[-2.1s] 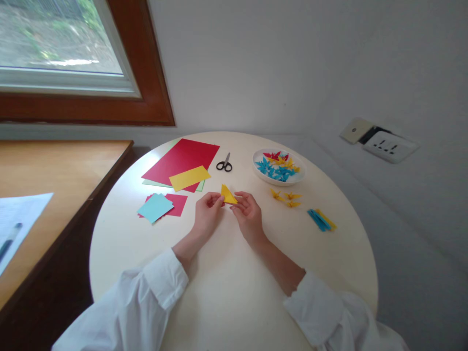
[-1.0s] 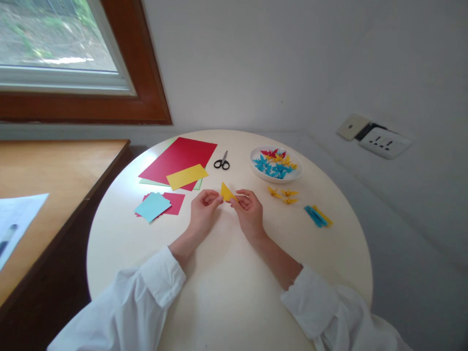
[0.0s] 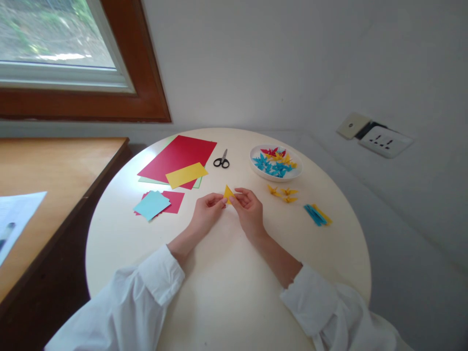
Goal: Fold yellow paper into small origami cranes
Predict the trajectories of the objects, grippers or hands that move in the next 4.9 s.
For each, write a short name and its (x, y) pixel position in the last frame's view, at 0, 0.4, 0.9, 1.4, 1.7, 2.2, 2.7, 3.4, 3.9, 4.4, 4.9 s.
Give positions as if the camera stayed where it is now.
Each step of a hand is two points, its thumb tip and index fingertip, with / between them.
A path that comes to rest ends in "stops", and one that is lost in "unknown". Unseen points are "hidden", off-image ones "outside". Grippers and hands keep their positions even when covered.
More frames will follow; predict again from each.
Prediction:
right hand: (230, 197)/(235, 191) (229, 197)/(230, 200) (228, 198)/(227, 201) (229, 197)/(229, 198) (230, 196)/(230, 199) (230, 197)/(230, 197) (230, 197)/(230, 198) (226, 202)/(228, 206) (231, 196)/(231, 200) (233, 196)/(234, 202) (233, 197)/(233, 195)

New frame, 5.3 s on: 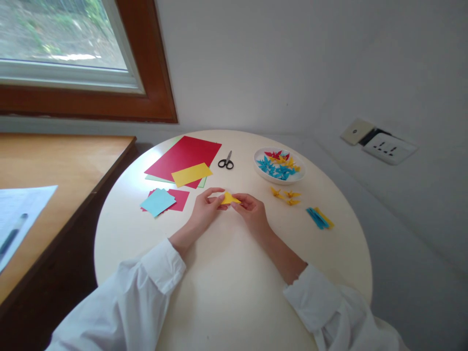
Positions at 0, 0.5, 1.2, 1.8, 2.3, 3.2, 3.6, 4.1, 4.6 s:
small folded yellow paper: (229, 199) (229, 197) (231, 200) (237, 214) (239, 223) stops
left hand: (227, 195)/(226, 191) (229, 199)/(226, 195) (227, 198)/(226, 199) (230, 216)/(234, 217) (235, 238)/(239, 237) (233, 247)/(235, 235) (233, 248)/(234, 231) (232, 248)/(232, 230) (238, 256)/(238, 236)
right hand: (231, 203)/(232, 197) (233, 200)/(234, 197) (232, 204)/(233, 197) (245, 213)/(242, 213) (246, 225)/(240, 226) (239, 221)/(240, 225) stops

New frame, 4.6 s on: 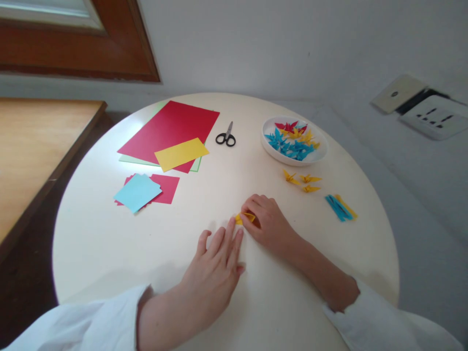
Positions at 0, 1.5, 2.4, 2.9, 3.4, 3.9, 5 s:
left hand: (243, 261)/(243, 234) (246, 267)/(245, 237) (246, 268)/(246, 238) (247, 267)/(244, 235) (248, 266)/(246, 233) (248, 265)/(247, 234) (243, 245)/(245, 222)

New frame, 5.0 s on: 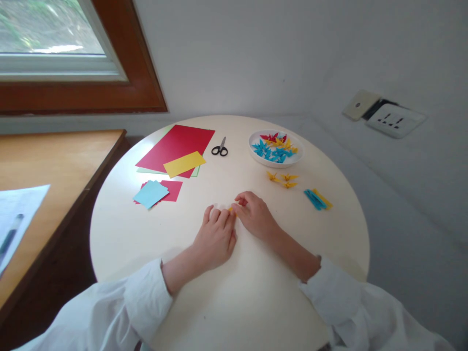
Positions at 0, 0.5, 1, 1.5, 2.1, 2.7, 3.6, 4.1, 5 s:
small folded yellow paper: (232, 211) (231, 213) (229, 216) (226, 218) (228, 216) (228, 215) (228, 219) (228, 227) (230, 227)
left hand: (234, 231)/(236, 214) (226, 221)/(230, 210) (222, 219)/(226, 217) (223, 222)/(226, 222) (223, 222)/(226, 222) (226, 224)/(230, 216) (221, 223)/(227, 221) (222, 229)/(224, 230) (224, 224)/(224, 227)
right hand: (235, 204)/(236, 203) (240, 209)/(235, 211) (234, 213)/(228, 215) (231, 215)/(228, 216) (235, 215)/(229, 214) (238, 214)/(233, 214) (235, 218)/(230, 220) (234, 226)/(229, 228) (236, 222)/(236, 227)

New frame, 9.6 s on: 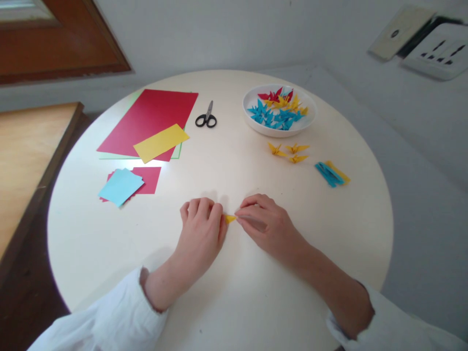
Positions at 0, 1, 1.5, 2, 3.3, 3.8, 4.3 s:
small folded yellow paper: (230, 218) (230, 219) (230, 219) (229, 215) (176, 49) (178, 42) (167, 12)
left hand: (220, 217)/(221, 219) (220, 216)/(221, 220) (221, 217)/(221, 219) (222, 212)/(221, 214) (167, 52)/(119, 21) (175, 48)/(133, 28) unknown
right hand: (241, 216)/(236, 220) (242, 218)/(234, 224) (243, 219)/(233, 219) (237, 213)/(236, 217) (199, 73)/(202, 53) (193, 59)/(190, 41) (179, 47)/(162, 31)

